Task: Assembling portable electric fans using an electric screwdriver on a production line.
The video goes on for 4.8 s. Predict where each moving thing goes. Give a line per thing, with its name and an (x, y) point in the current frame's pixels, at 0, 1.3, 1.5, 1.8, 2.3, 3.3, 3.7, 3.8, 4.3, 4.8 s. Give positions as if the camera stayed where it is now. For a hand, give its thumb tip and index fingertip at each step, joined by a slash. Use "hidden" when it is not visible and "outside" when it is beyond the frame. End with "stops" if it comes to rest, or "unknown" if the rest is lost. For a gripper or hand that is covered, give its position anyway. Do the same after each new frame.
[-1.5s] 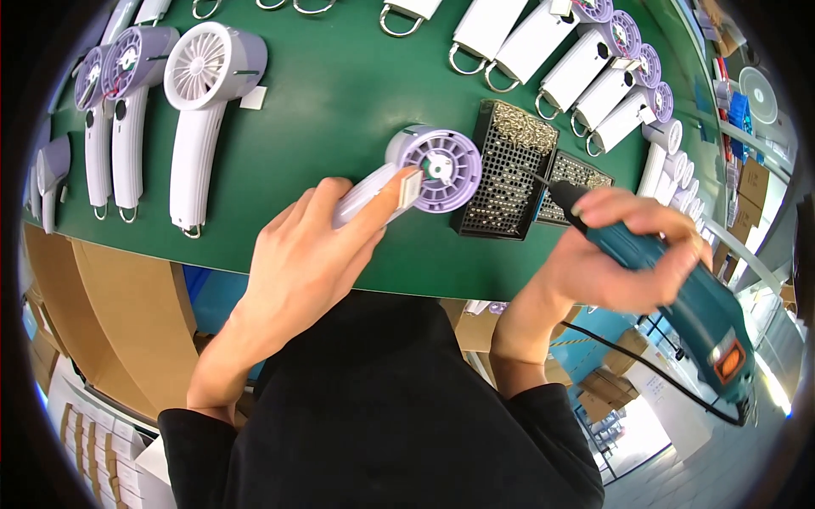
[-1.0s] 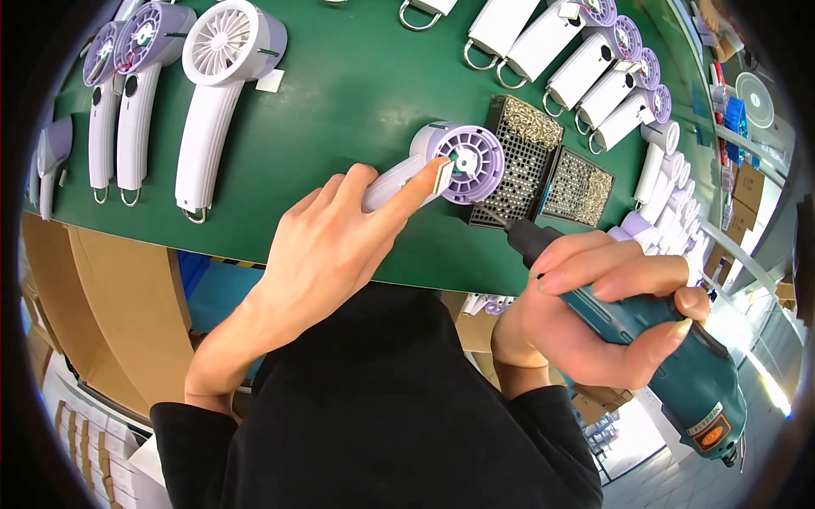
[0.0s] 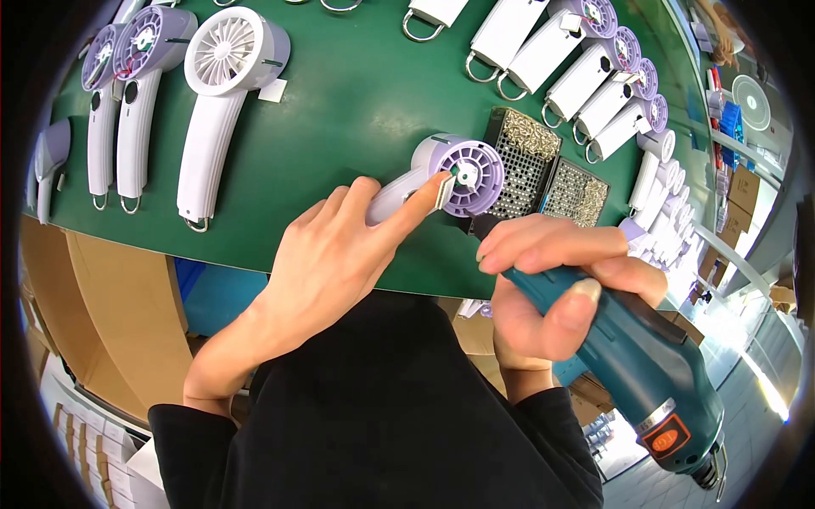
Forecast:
teal electric screwdriver: (609, 341) (654, 323) (643, 346) (635, 333) (605, 328) (603, 416) (648, 345) (645, 335) (641, 302) (643, 299)
white and purple handheld fan: (420, 188) (420, 208) (416, 211) (416, 212) (418, 211) (419, 205) (331, 111) (318, 108) (266, 92) (226, 84)
left hand: (379, 229)/(437, 181) (377, 245)/(434, 202) (375, 250)/(435, 206) (374, 251)/(438, 205) (383, 252)/(434, 207) (375, 243)/(438, 194) (338, 154)/(318, 85) (330, 147)/(306, 83) (297, 125)/(266, 64) (215, 130)/(173, 103)
right hand: (589, 316)/(605, 268) (692, 330)/(704, 285) (687, 374)/(716, 305) (677, 354)/(702, 274) (590, 280)/(628, 228) (586, 468)/(656, 406) (667, 349)/(687, 307) (663, 336)/(683, 296) (663, 285)/(650, 262) (662, 280)/(663, 252)

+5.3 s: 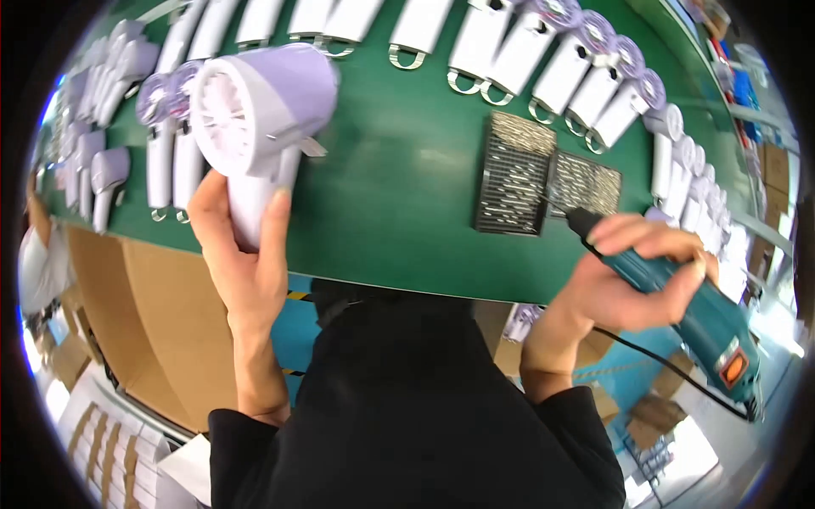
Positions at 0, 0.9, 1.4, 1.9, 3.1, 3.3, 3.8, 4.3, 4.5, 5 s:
teal electric screwdriver: (675, 295) (640, 240) (646, 299) (590, 325) (564, 312) (564, 313) (551, 329) (680, 266) (680, 256) (676, 255)
white and purple handheld fan: (259, 172) (341, 150) (418, 155) (434, 151) (446, 156) (446, 156) (443, 155) (425, 155) (413, 167) (421, 189)
left hand: (281, 195)/(236, 164) (359, 179)/(330, 141) (427, 194)/(399, 146) (449, 191)/(414, 145) (456, 192)/(423, 142) (457, 192)/(426, 143) (454, 193)/(429, 146) (419, 202)/(396, 142) (395, 207)/(388, 148) (389, 220)/(410, 169)
right hand: (700, 275)/(706, 244) (621, 185)/(611, 186) (672, 281)/(674, 240) (601, 348)/(622, 278) (545, 303)/(560, 275) (543, 300)/(558, 273) (537, 331)/(558, 285) (697, 242)/(683, 230) (700, 230)/(680, 221) (679, 216)/(676, 208)

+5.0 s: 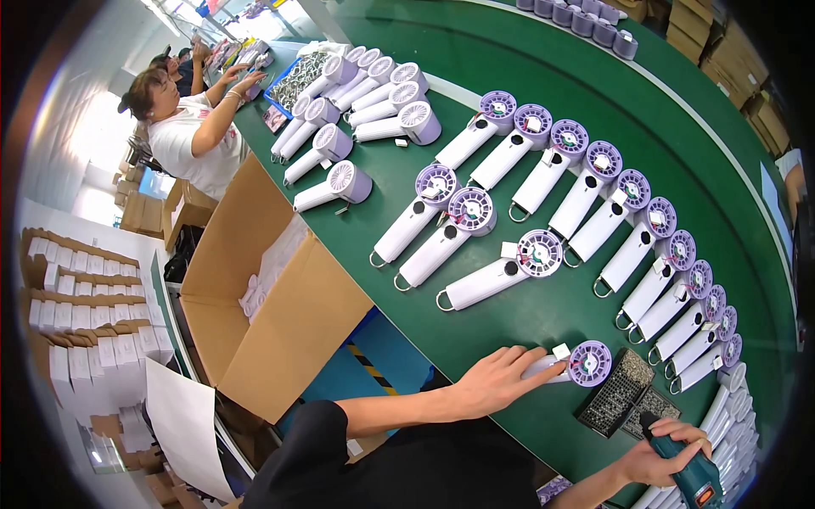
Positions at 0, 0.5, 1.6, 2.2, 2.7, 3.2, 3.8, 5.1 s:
teal electric screwdriver: (684, 463) (682, 459) (678, 459) (676, 466) (677, 460) (672, 441) (665, 471) (650, 423)
white and purple handheld fan: (555, 369) (558, 371) (558, 371) (558, 374) (548, 372) (546, 379) (549, 380) (547, 385)
left hand: (523, 378)/(561, 356) (530, 383)/(564, 361) (525, 383)/(576, 363) (528, 387)/(577, 366) (522, 384)/(562, 375) (519, 390)/(560, 380) (518, 392)/(564, 383) (515, 398)/(559, 388)
right hand: (697, 438)/(699, 434) (694, 435)/(697, 430) (691, 436)/(691, 431) (690, 445)/(691, 437) (688, 439)/(696, 430) (681, 412)/(675, 411) (685, 474)/(700, 446) (658, 399)/(668, 394)

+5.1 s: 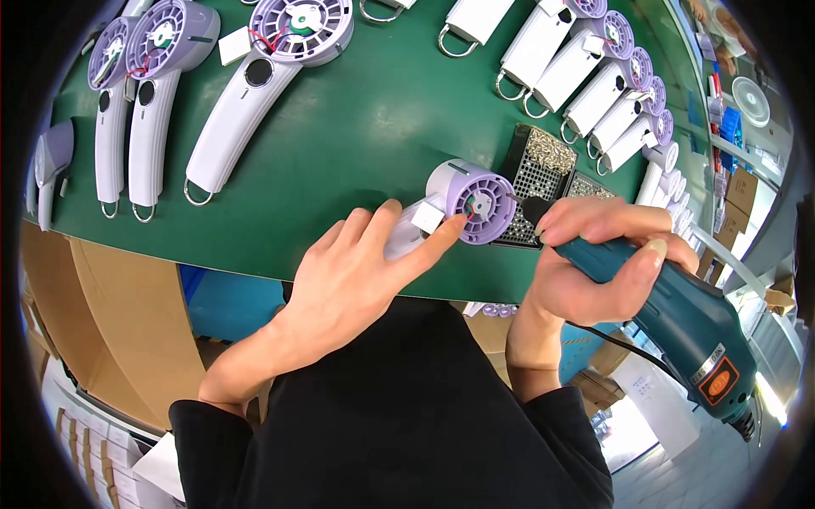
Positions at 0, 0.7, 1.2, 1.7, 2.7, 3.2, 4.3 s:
teal electric screwdriver: (649, 293) (666, 298) (658, 275) (660, 322) (611, 362) (631, 376) (663, 329)
right hand: (660, 255)/(661, 233) (684, 278)/(692, 257) (651, 224)/(653, 217) (692, 324)/(705, 288) (571, 335)/(610, 306) (637, 402)/(666, 349) (692, 338)/(706, 296)

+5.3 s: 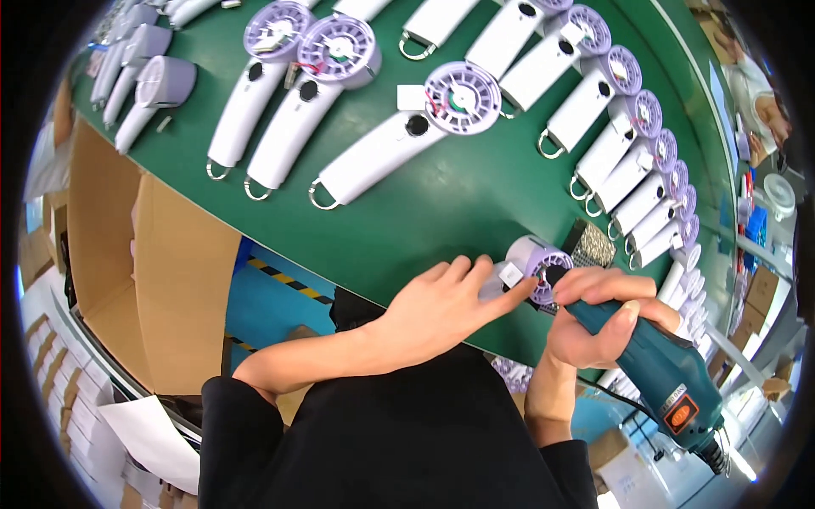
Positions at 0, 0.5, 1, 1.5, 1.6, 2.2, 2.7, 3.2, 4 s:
teal electric screwdriver: (643, 354) (648, 404) (654, 371) (655, 366) (657, 367) (661, 362) (658, 352) (659, 366) (666, 376)
white and purple handheld fan: (405, 134) (405, 134) (405, 134) (413, 133) (405, 136) (364, 130) (357, 125) stops
white and purple handheld fan: (512, 276) (502, 252) (454, 187) (450, 182) (444, 181) (416, 165) (405, 168) stops
white and purple handheld fan: (149, 104) (149, 104) (149, 104) (149, 104) (149, 104) (147, 101) (145, 99) (152, 110) (496, 226)
left hand: (471, 301)/(529, 279) (465, 271)/(526, 247) (443, 214)/(453, 165) (440, 208)/(418, 160) (434, 206)/(410, 164) (412, 192)/(374, 165) (156, 121)/(130, 96) (147, 145)/(129, 127) (516, 270)/(498, 248)
right hand: (631, 320)/(644, 300) (659, 398)/(673, 363) (672, 352)/(673, 335) (668, 343)/(666, 326) (669, 340)/(668, 322) (668, 334)/(670, 316) (667, 324)/(665, 309) (671, 336)/(666, 326) (673, 346)/(677, 338)

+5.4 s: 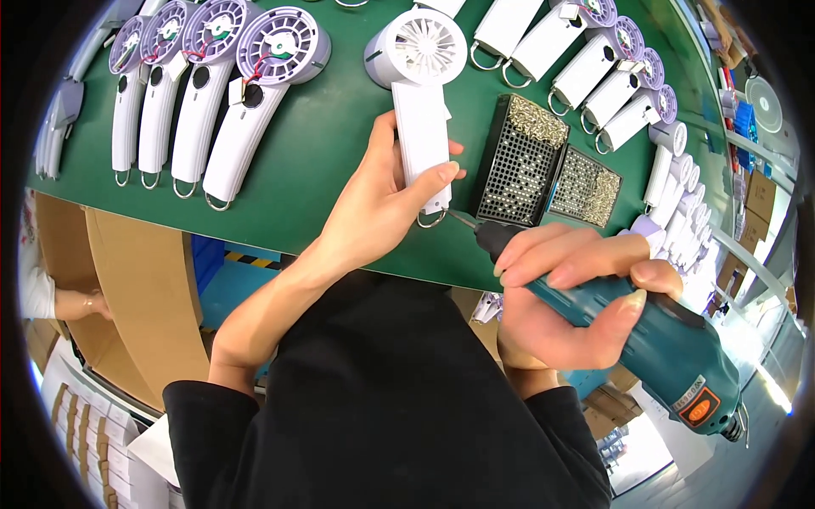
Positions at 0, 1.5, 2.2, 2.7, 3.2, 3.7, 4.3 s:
teal electric screwdriver: (624, 324) (678, 261) (671, 238) (671, 235) (680, 245) (676, 305) (653, 248)
white and purple handheld fan: (419, 108) (407, 136) (397, 184) (395, 182) (403, 184) stops
left hand: (451, 165)/(430, 121) (375, 190)/(376, 117) (347, 218)/(357, 166) (352, 220)/(396, 175) (356, 220)/(420, 185) (359, 222)/(427, 187) (360, 226)/(427, 188)
right hand: (624, 338)/(657, 267) (683, 216)/(679, 201) (646, 170)/(649, 170) (647, 167)/(646, 171) (669, 187)/(663, 181) (714, 294)/(715, 233) (635, 174)/(649, 156)

